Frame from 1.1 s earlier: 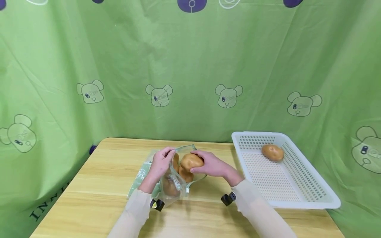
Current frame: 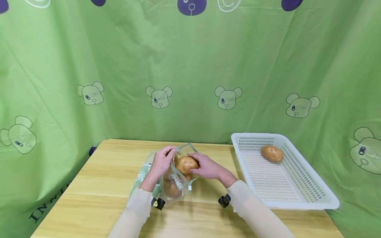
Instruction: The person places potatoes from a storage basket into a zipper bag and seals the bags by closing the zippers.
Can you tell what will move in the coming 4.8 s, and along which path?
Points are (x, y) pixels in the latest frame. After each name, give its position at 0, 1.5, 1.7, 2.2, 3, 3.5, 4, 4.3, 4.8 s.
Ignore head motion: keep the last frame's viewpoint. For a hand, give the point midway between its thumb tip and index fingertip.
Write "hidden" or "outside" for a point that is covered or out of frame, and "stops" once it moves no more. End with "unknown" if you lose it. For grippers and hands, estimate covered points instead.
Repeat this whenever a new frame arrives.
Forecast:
left hand: (186, 149) (192, 145) (192, 145) (191, 145) (185, 146) (181, 146) stops
right hand: (198, 161) (199, 162) (199, 162) (203, 160) (240, 141) (259, 140) (270, 146) (273, 150) (274, 151)

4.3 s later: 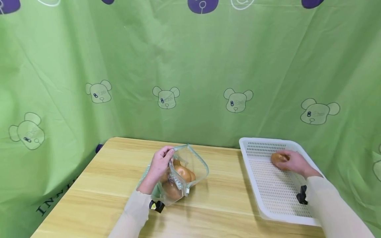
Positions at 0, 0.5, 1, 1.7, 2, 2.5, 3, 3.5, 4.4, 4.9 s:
brown potato: (280, 160) (281, 160) (278, 164) (275, 165) (271, 165) (263, 167) (262, 164) (261, 159) (223, 162) (201, 161)
right hand: (284, 158) (285, 158) (283, 160) (280, 162) (276, 163) (270, 165) (269, 163) (266, 158) (231, 161) (210, 160)

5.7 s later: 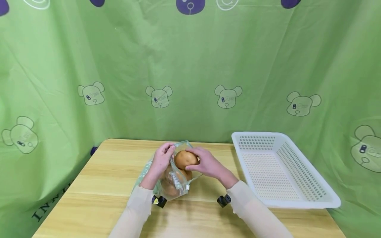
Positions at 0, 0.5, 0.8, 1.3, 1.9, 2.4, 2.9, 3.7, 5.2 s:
clear zipper bag with green print: (173, 174) (172, 173) (172, 173) (173, 172) (174, 171) (175, 172) (174, 174) (179, 175) (188, 171)
brown potato: (186, 160) (184, 160) (182, 160) (180, 160) (179, 159) (178, 160) (178, 160) (179, 159) hidden
left hand: (185, 146) (185, 145) (185, 144) (185, 143) (184, 142) (182, 144) (177, 145) (174, 143) (170, 143)
right hand: (195, 158) (194, 158) (193, 159) (195, 159) (196, 176) (197, 184) (208, 178) (215, 163) (227, 144)

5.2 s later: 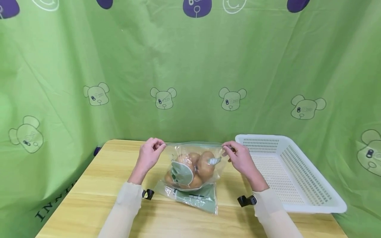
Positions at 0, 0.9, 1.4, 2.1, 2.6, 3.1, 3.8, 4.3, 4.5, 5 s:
left hand: (175, 145) (172, 138) (171, 139) (207, 139) (221, 137) (225, 139) (221, 141) (219, 141) (218, 142) (207, 142)
right hand: (231, 147) (235, 137) (229, 141) stops

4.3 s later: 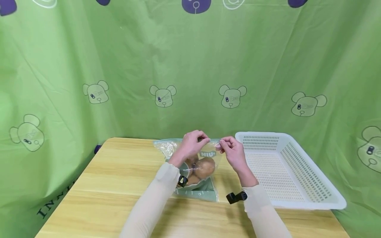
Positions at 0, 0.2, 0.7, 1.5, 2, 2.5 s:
left hand: (218, 139) (218, 140) (207, 140) (182, 139) (173, 138) (173, 136)

